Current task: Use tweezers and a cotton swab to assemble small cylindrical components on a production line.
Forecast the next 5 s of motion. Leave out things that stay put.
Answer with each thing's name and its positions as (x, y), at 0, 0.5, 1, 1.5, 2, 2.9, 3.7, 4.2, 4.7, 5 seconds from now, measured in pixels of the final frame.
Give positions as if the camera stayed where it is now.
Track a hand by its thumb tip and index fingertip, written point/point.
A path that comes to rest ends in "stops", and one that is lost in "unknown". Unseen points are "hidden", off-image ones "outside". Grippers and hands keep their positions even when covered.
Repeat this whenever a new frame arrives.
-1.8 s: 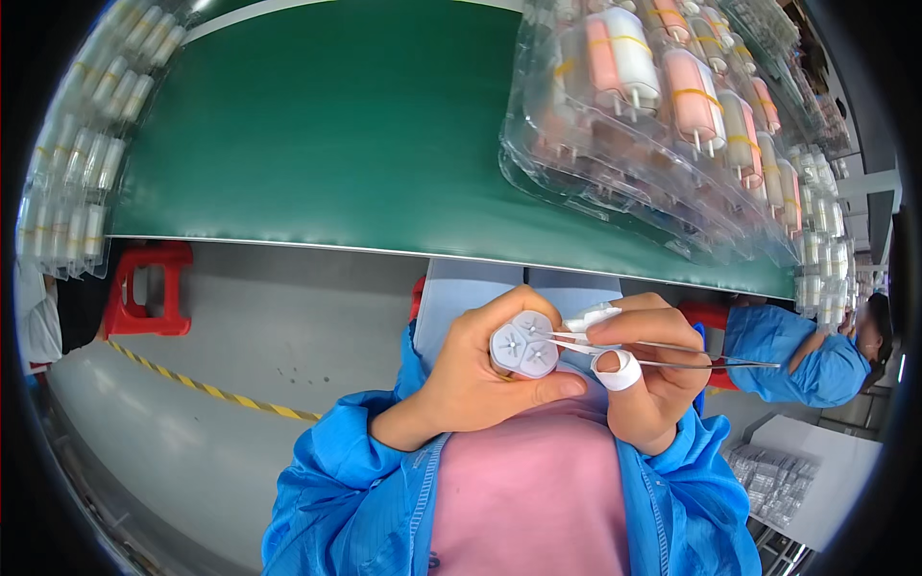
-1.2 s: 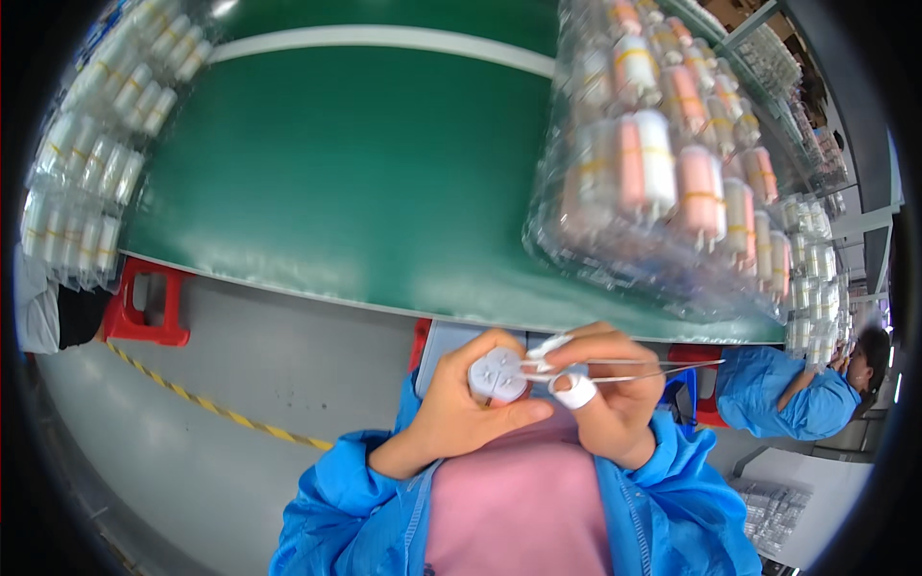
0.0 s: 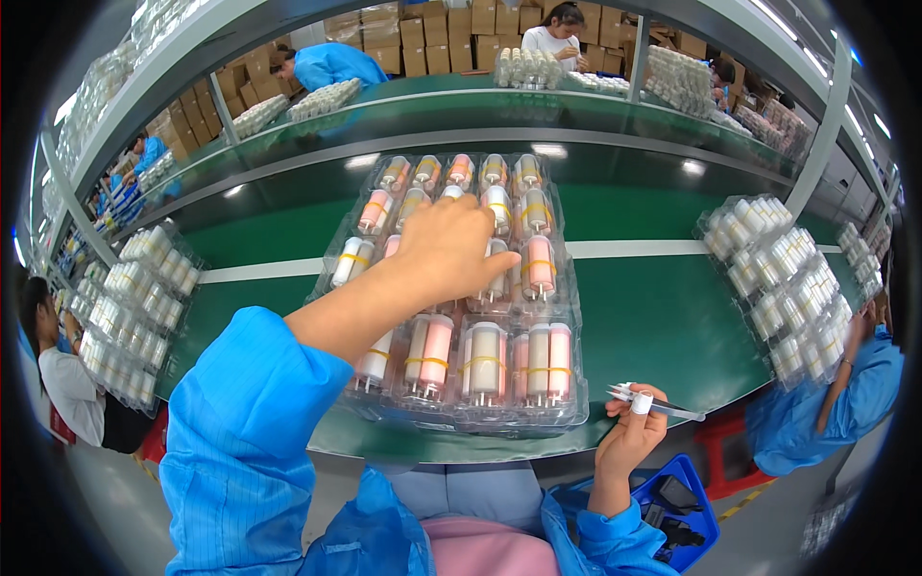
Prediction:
metal tweezers with white tips: (657, 405) (649, 402) (603, 465) (530, 458) (481, 491) (461, 492) (469, 501) (470, 503) (473, 507) (474, 524)
rubber-banded bundle of three cylinders: (539, 265) (559, 251) (330, 461) (391, 482) (431, 503) (427, 511) (432, 516) stops
left hand: (502, 259)/(481, 228) (568, 268)/(559, 216) (321, 461)/(324, 409) (435, 502)/(411, 471) (460, 510)/(441, 495) (449, 520)/(443, 501) stops
right hand: (643, 393)/(635, 387) (629, 391)/(637, 371) (578, 458)/(577, 448) (495, 455)/(495, 444) (447, 501)/(448, 483) (423, 504)/(422, 487) (426, 512)/(424, 500) (428, 512)/(426, 500) (427, 515)/(425, 505) (425, 518)/(419, 505)

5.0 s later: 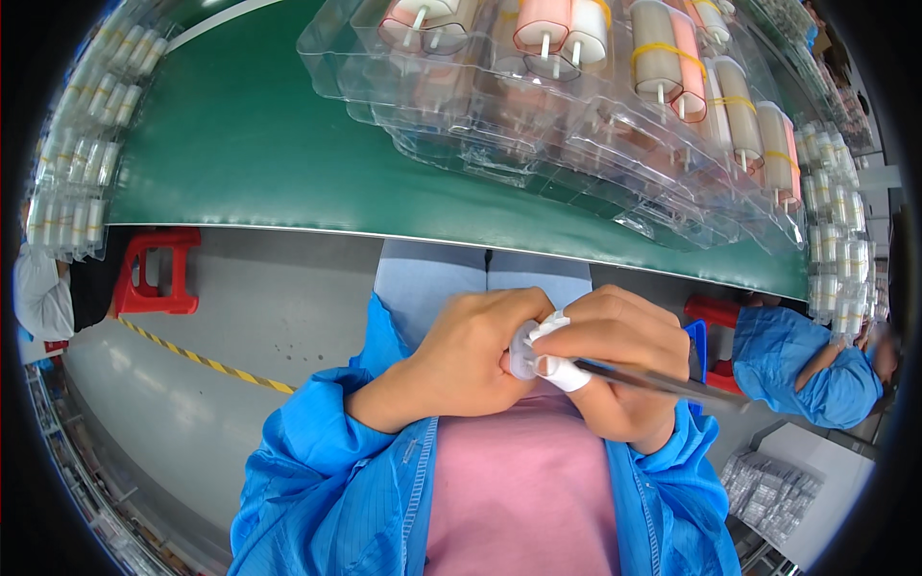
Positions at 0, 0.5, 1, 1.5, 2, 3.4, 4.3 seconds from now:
metal tweezers with white tips: (641, 379) (648, 359) (644, 359) (612, 437) (654, 355) (650, 371) (649, 381)
left hand: (544, 360)/(546, 333) (545, 376)/(547, 347) (545, 367)/(544, 339) (550, 366)/(550, 325) (579, 360)/(543, 309) (557, 352)/(548, 320) (543, 342)/(544, 310)
right hand: (543, 362)/(544, 341) (551, 367)/(555, 342) (546, 364)/(550, 344) (534, 377)/(543, 358) (564, 360)/(579, 325) (553, 370)/(565, 351) (548, 368)/(553, 351)

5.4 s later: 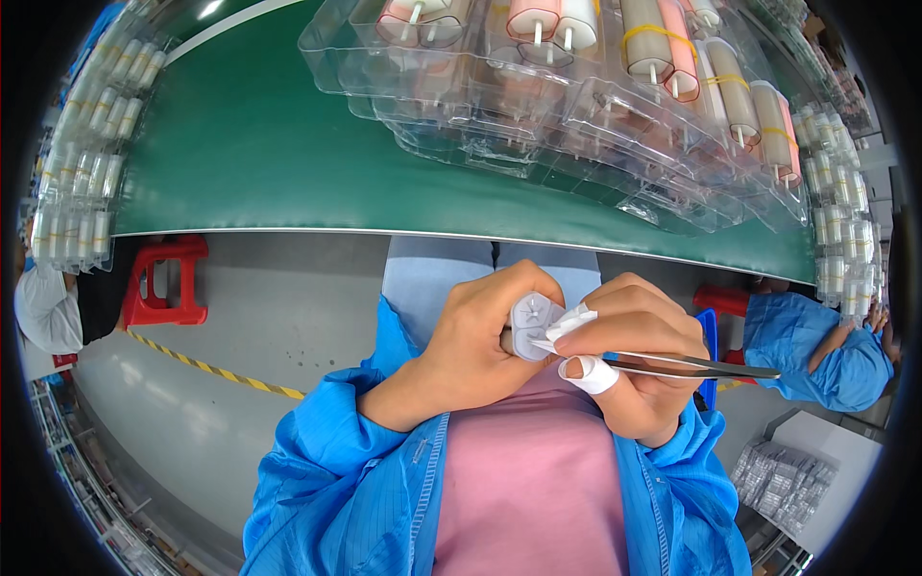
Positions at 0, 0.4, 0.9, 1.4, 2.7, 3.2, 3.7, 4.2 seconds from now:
metal tweezers with white tips: (658, 364) (643, 392) (659, 347) (662, 350) (676, 346) (668, 362) (665, 342) (665, 362)
rubber-banded bundle of three cylinders: (533, 327) (533, 329) (539, 343) (539, 345) (531, 337) (530, 343) (540, 329) (536, 329)
left hand: (565, 344)/(554, 312) (559, 336)/(549, 310) (572, 351)/(561, 318) (573, 354)/(564, 323) (577, 360)/(555, 324) (580, 368)/(558, 329) (576, 359)/(572, 300) (577, 356)/(551, 295)
right hand: (552, 369)/(563, 343) (556, 373)/(563, 352) (563, 353)/(573, 326) (563, 350)/(574, 329) (572, 350)/(585, 326) (563, 362)/(580, 334) (572, 341)/(584, 313) (568, 368)/(582, 337)

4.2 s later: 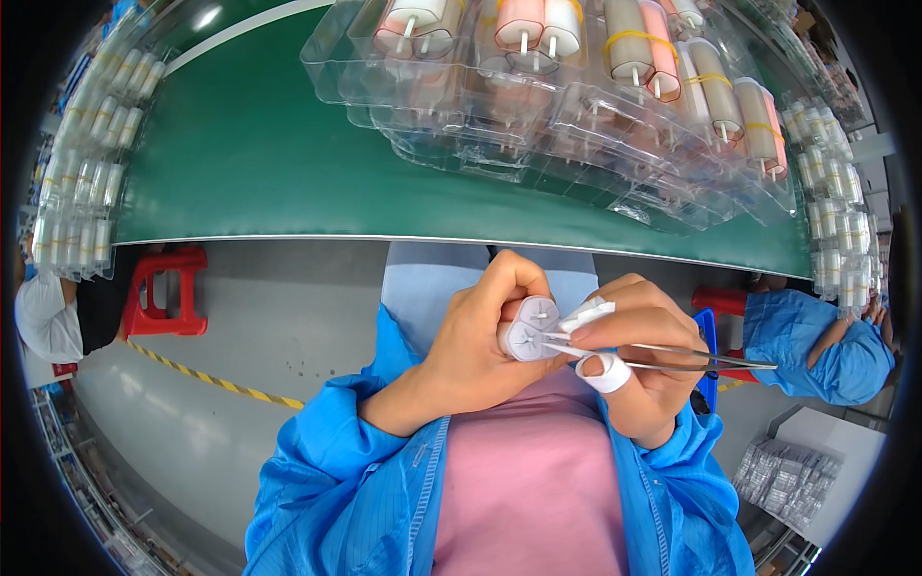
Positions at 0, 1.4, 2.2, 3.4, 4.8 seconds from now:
left hand: (573, 355)/(546, 296) (562, 349)/(546, 313) (565, 353)/(543, 317) (564, 352)/(544, 312) (577, 366)/(545, 323)
right hand: (563, 365)/(576, 334) (548, 359)/(557, 339) (547, 361)/(560, 344) (557, 351)/(563, 332) (579, 361)/(597, 316)

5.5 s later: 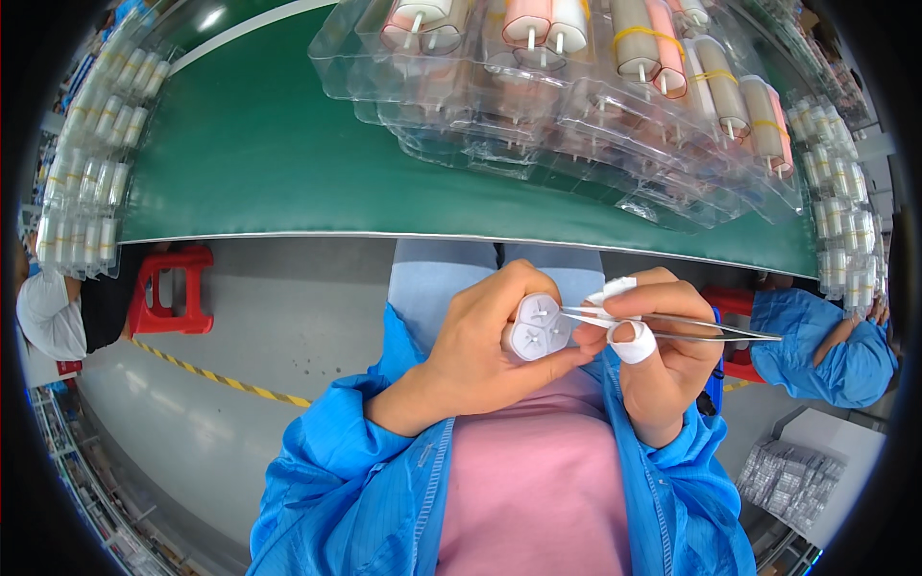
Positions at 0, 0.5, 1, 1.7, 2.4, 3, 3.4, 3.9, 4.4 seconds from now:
metal tweezers with white tips: (670, 327) (674, 328) (663, 345) (659, 354) (657, 352) (655, 348) (656, 352) (651, 364) (650, 363)
rubber-banded bundle of three cylinders: (537, 327) (546, 333) (548, 339) (540, 345) stops
left hand: (581, 349)/(561, 304) (590, 358)/(563, 298) (586, 351)/(556, 301) (571, 349)/(555, 315) (568, 350)/(557, 316) (562, 347)/(552, 313) (566, 350)/(554, 316) (564, 343)/(548, 310) (571, 348)/(553, 318)
right hand: (597, 336)/(607, 299) (597, 334)/(608, 300) (573, 356)/(583, 327) (564, 361)/(574, 339) (567, 360)/(575, 335) (567, 351)/(576, 331) (566, 358)/(575, 336) (560, 361)/(566, 341) (559, 363)/(565, 344)

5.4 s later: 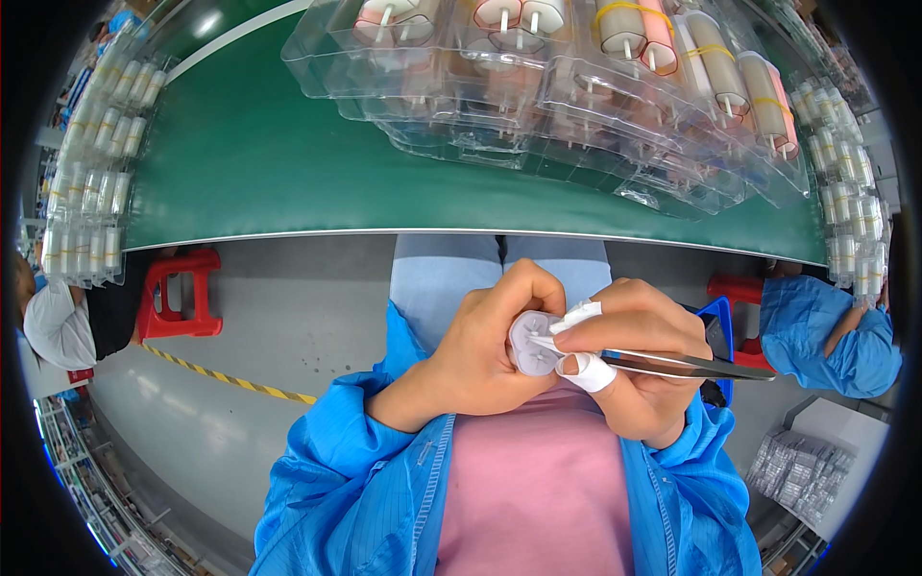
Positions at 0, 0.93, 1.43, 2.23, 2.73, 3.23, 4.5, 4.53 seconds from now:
metal tweezers with white tips: (653, 361) (652, 348) (654, 356) (649, 334) (647, 376) (639, 384) (649, 354) (649, 355)
right hand: (557, 368)/(559, 338) (559, 353)/(561, 329) (561, 360)/(565, 332) (564, 347)/(566, 328) (550, 367)/(559, 338) (539, 365)/(558, 339) (557, 350)/(561, 333) (555, 351)/(561, 333)

